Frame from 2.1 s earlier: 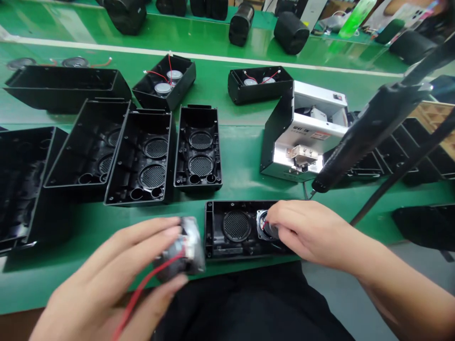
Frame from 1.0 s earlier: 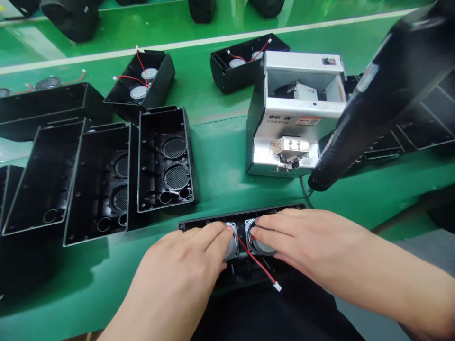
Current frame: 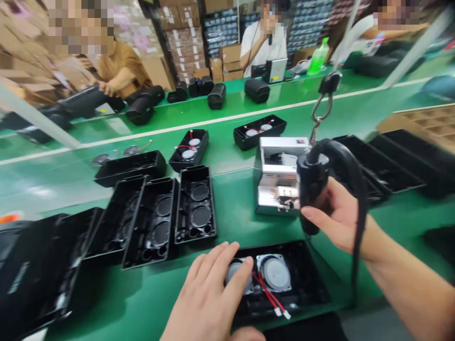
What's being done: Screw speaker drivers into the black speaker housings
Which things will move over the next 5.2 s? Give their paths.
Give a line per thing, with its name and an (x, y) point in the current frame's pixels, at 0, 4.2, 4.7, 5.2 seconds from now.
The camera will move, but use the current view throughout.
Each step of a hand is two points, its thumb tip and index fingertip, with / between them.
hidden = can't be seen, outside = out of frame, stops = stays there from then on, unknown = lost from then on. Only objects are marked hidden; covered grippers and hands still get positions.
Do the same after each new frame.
black electric screwdriver: (313, 189) (421, 293) (414, 339) outside
left hand: (263, 333)/(249, 262) (283, 280)/(275, 265) (287, 284)/(277, 263) (291, 284)/(274, 267)
right hand: (302, 205)/(303, 195) (392, 261)/(372, 253) (346, 283)/(354, 329) (359, 278)/(350, 339)

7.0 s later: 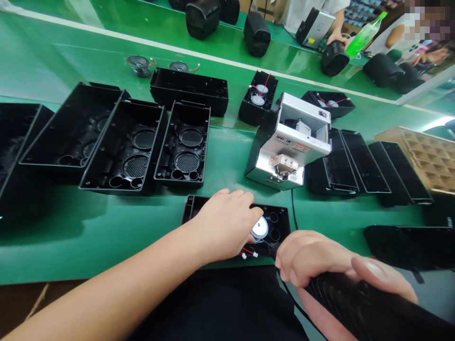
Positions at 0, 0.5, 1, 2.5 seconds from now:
black electric screwdriver: (363, 308) (362, 315) (366, 318) (429, 250)
left hand: (253, 236)/(253, 220) (250, 235)/(252, 222) (255, 235)/(255, 218) (247, 229)/(253, 216)
right hand: (346, 269)/(308, 292) (342, 276)/(313, 298) (357, 279)/(304, 295) unknown

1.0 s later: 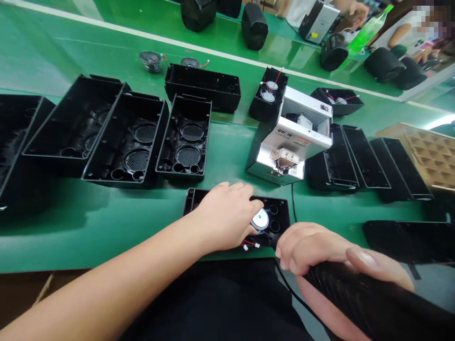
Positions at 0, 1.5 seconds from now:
black electric screwdriver: (363, 298) (427, 231)
left hand: (255, 227)/(255, 211) (247, 222)/(253, 209)
right hand: (355, 261)/(302, 279) outside/(347, 192)

